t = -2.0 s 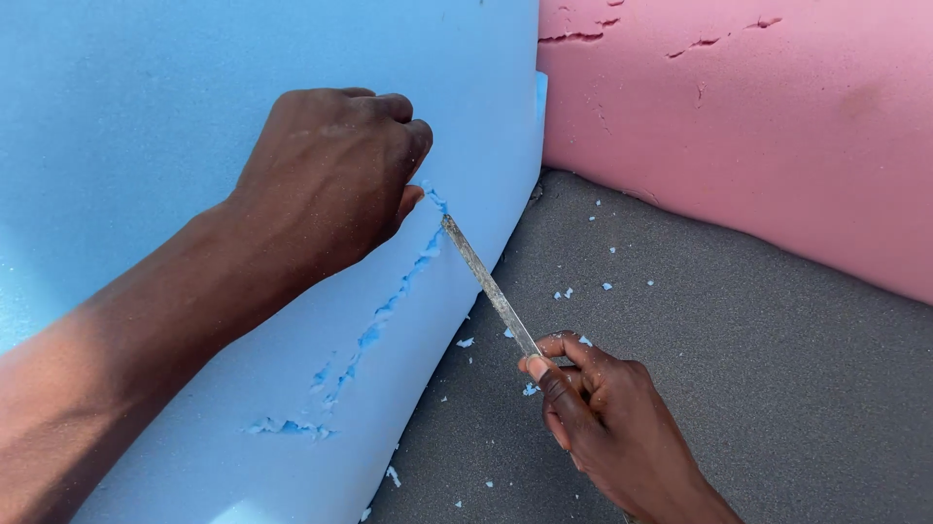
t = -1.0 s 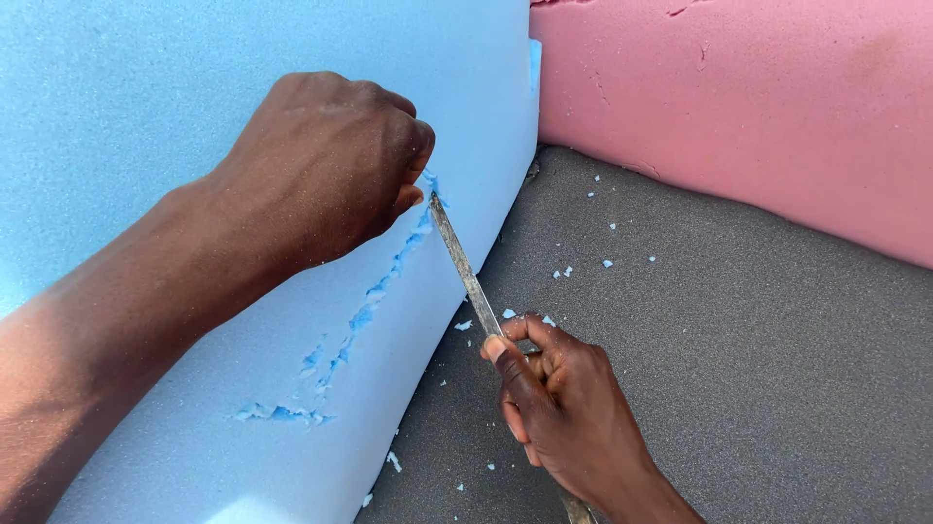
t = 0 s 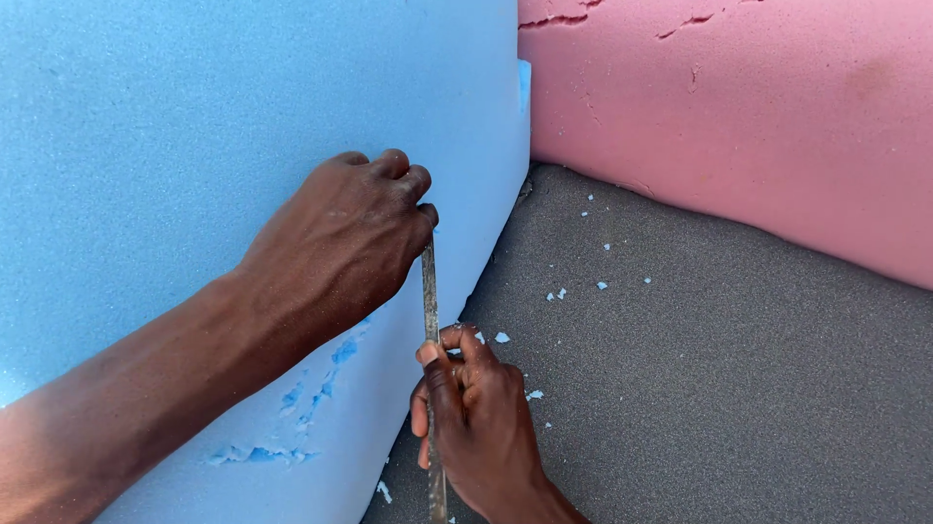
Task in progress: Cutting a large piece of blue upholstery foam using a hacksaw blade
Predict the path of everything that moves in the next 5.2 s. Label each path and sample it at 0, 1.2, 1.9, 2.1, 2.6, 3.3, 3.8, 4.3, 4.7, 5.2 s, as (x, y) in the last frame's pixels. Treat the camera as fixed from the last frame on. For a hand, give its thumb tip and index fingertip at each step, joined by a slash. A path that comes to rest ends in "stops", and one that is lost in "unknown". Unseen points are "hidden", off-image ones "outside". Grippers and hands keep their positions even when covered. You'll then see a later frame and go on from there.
metal hacksaw blade: (433, 371) (378, 395) (418, 361) (417, 370) (436, 349) (469, 402) (499, 389) (520, 385) (529, 378) (525, 346)
left hand: (415, 230)/(399, 245) (397, 223)/(394, 241) (397, 228)/(399, 254) (398, 220)/(396, 251) (396, 220)/(402, 252) (378, 218)/(389, 241) (392, 226)/(403, 258) (424, 195)/(417, 232) (439, 208)/(429, 237) (439, 211)/(428, 226)
right hand: (427, 349)/(419, 364) (377, 351)/(387, 376) (406, 344)/(423, 363) (404, 348)/(417, 371) (427, 330)/(442, 360) (427, 322)/(434, 352) (427, 297)/(449, 335) (438, 298)/(442, 319) (441, 294)/(443, 315) (431, 276)/(422, 290)

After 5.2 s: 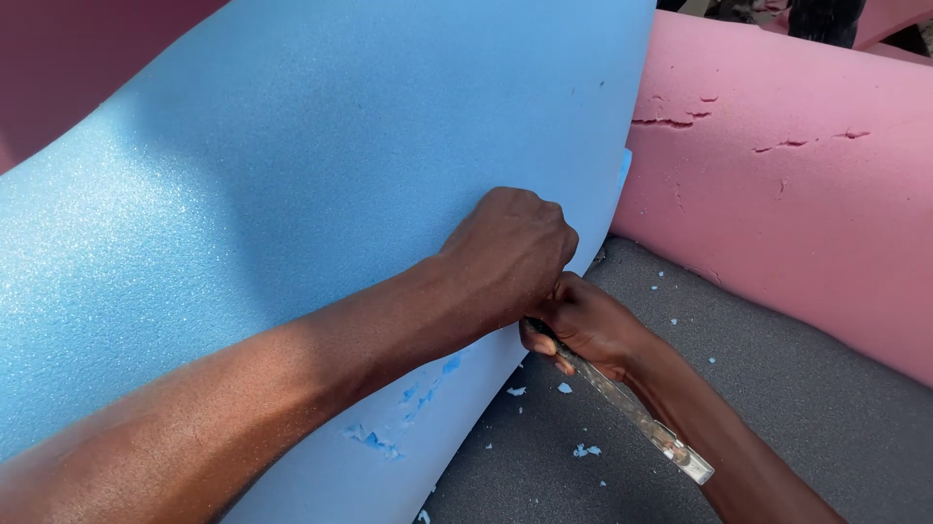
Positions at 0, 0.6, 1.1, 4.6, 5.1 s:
metal hacksaw blade: (605, 384) (626, 358) stops
left hand: (547, 251)/(534, 262) (483, 238)/(500, 264) (506, 253)/(503, 277) (508, 255)/(496, 260) (507, 258)/(494, 263)
right hand: (517, 308)/(504, 320) (658, 496)/(664, 436) outside unknown

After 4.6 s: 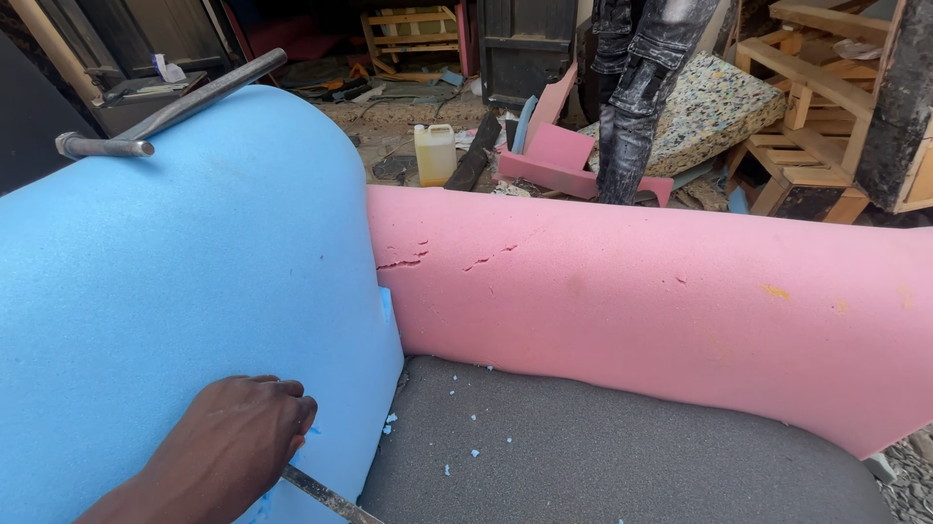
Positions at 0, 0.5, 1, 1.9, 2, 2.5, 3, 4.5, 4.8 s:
metal hacksaw blade: (335, 502) (335, 502) (335, 502) (335, 502) (335, 502) (335, 502) (335, 502) outside (345, 511)
left hand: (297, 431)/(284, 442) (297, 435)/(284, 446) (294, 438)/(284, 452) (270, 425)/(278, 450) (273, 427)/(282, 449) (285, 428)/(275, 459) (270, 434)/(276, 458) (295, 452)/(308, 458) (303, 435)/(298, 448)

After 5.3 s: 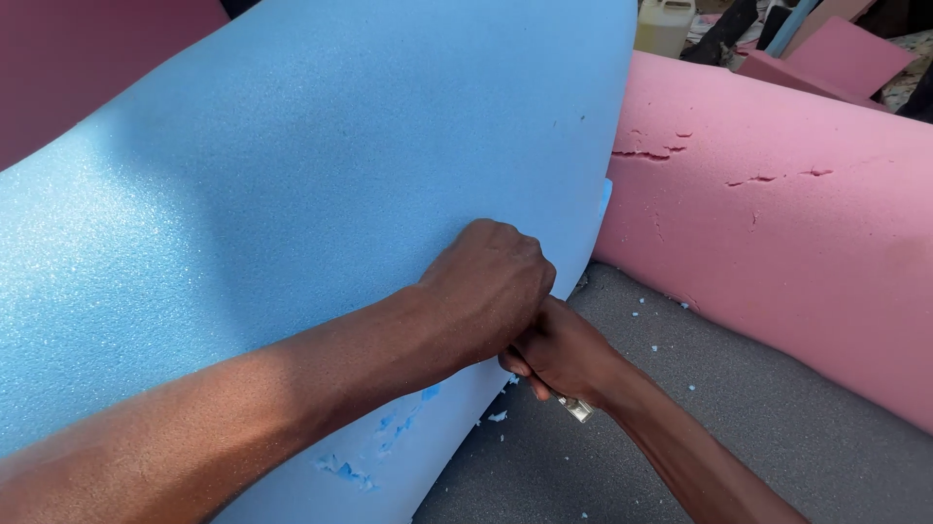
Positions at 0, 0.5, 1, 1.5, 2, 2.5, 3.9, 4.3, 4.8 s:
metal hacksaw blade: (518, 357) (531, 382) (530, 399) (496, 385) (520, 420) (526, 440) (511, 479) (502, 479) (473, 484)
left hand: (515, 291)/(507, 297) (511, 322)/(513, 316) (524, 298)/(527, 300) (510, 301)/(521, 312) (505, 312)/(517, 312) (514, 291)/(523, 309) (517, 289)/(522, 304) stops
right hand: (506, 337)/(517, 371) (504, 345)/(510, 383) (494, 358)/(510, 396) (493, 363)/(511, 399) (496, 385)/(493, 414) (482, 395)/(498, 434) (462, 424)/(478, 470) (451, 427)/(468, 472) (421, 429)/(439, 471)

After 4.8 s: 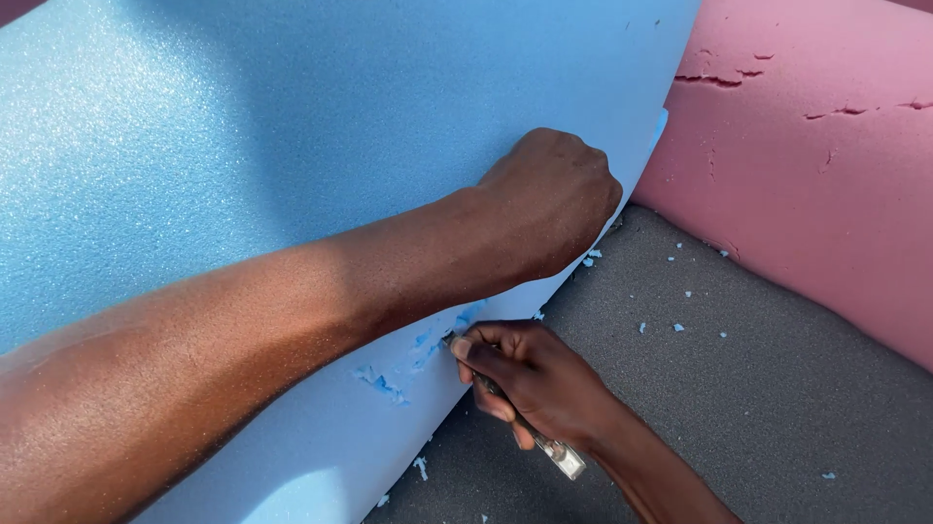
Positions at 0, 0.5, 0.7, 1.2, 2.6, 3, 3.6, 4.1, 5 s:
metal hacksaw blade: (504, 399) (483, 405) (507, 437) (477, 426) (472, 479) (460, 488) (471, 482) (469, 483) (438, 444)
left hand: (563, 209)/(569, 228) (565, 214)/(568, 231) (571, 221)/(581, 226) (574, 220)/(580, 234) (581, 210)/(589, 219) (582, 207)/(587, 219) (573, 216)/(576, 229) (573, 219)/(575, 232) (573, 228)/(568, 230)
right hand: (454, 344)/(471, 385) (436, 351)/(446, 390) (454, 376)/(468, 422) (429, 363)/(438, 404) (422, 400)/(435, 452) (417, 413)/(426, 464) (414, 407)/(424, 455) (414, 424)/(426, 466) (392, 382)/(397, 423)

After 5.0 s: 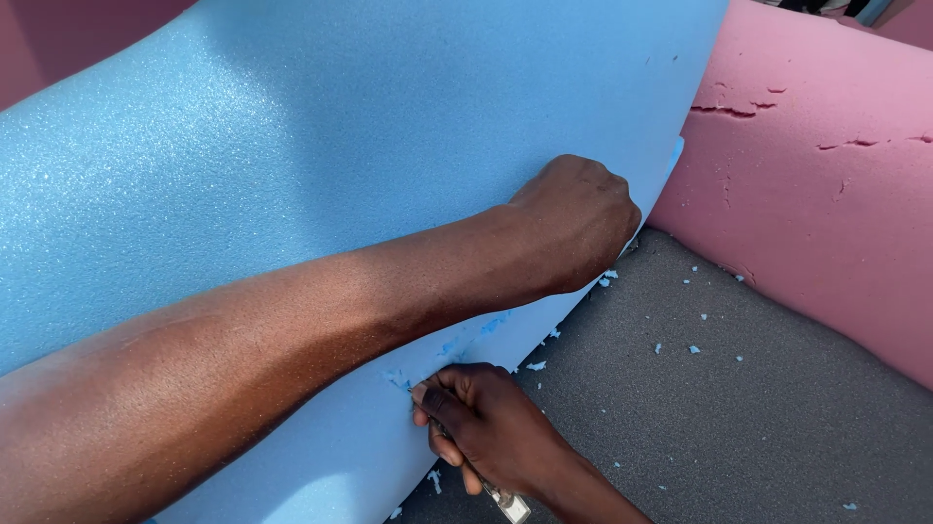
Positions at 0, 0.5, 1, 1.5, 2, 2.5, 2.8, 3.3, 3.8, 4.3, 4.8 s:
metal hacksaw blade: (461, 451) (576, 428) (672, 408) (660, 392) (664, 395) (696, 358) (680, 348) (676, 342) (674, 323) (688, 343) (651, 325)
left hand: (594, 247)/(589, 249) (576, 232)/(582, 248) (534, 209)/(536, 235) (522, 218)/(536, 238) (536, 223)/(549, 240) (554, 227)/(565, 238) (555, 231)/(567, 246) (539, 238)/(554, 253) (549, 239)/(562, 249) (559, 241)/(572, 248) (571, 242)/(584, 239)

